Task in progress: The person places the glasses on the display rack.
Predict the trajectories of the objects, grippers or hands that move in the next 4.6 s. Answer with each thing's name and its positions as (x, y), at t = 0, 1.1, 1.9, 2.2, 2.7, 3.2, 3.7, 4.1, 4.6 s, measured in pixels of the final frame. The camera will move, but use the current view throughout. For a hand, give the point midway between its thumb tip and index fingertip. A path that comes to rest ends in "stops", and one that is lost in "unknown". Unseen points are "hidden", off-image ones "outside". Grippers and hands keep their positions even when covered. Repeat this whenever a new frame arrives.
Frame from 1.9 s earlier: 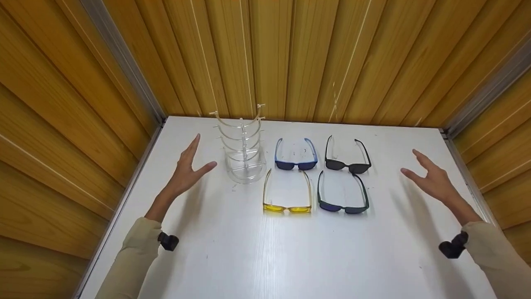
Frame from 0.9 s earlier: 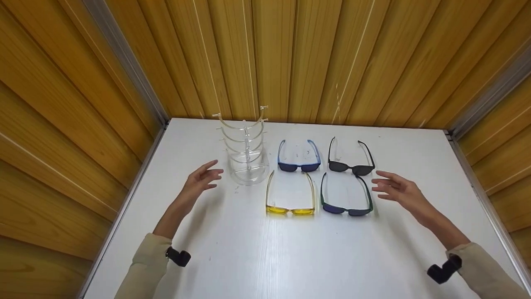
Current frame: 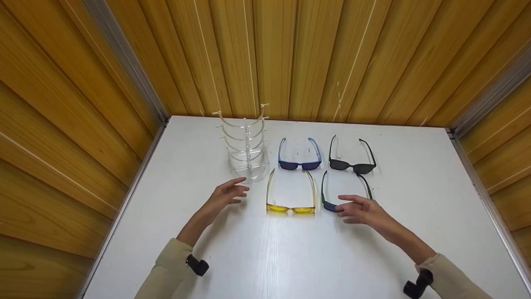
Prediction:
yellow glasses: (290, 208) (290, 208) (286, 214) (284, 214) (285, 214) (283, 216) (284, 217) (279, 214) (275, 212)
left hand: (249, 188) (269, 194) (261, 200) (261, 200) (265, 200) (265, 201) (264, 203) (260, 203) (255, 202)
right hand: (345, 206) (324, 211) (319, 212) (318, 211) (315, 209) (315, 207) (315, 205) (308, 202) (304, 199)

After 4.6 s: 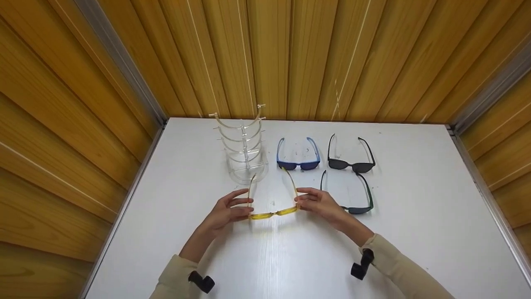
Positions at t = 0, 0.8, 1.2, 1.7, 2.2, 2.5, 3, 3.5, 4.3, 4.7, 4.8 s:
yellow glasses: (274, 213) (265, 206) (260, 199) (254, 189) (251, 181) (249, 173) (247, 166) stops
left hand: (254, 203) (241, 196) (237, 191) (232, 182) (229, 176) (228, 169) (228, 162) (229, 162) (226, 163) (219, 167) (218, 168)
right hand: (302, 199) (292, 193) (287, 185) (281, 176) (277, 168) (275, 162) (272, 159) (270, 158) (273, 158) (279, 161) (280, 164)

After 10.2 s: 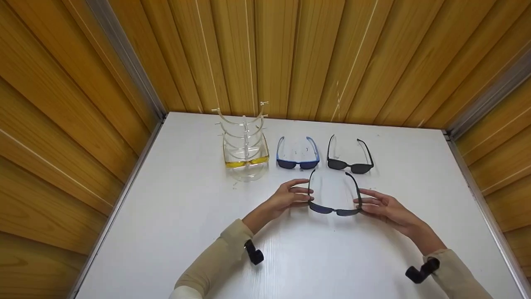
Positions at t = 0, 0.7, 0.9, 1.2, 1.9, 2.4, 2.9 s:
green-framed sunglasses: (334, 210) (323, 208) (319, 207) (312, 208) (290, 203) (276, 196) (270, 187)
left hand: (314, 192) (302, 190) (298, 189) (291, 190) (267, 187) (253, 183) (244, 176)
right hand: (365, 202) (354, 198) (350, 196) (344, 196) (320, 190) (305, 183) (298, 171)

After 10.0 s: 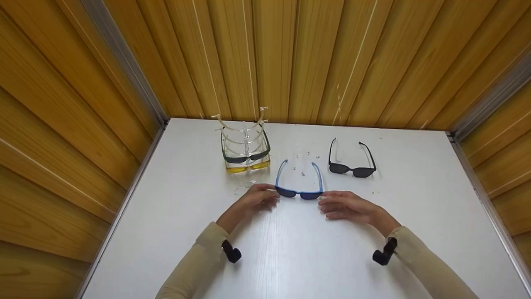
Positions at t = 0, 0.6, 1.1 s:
left hand: (282, 195) (276, 185) (283, 177)
right hand: (329, 201) (331, 194) (326, 187)

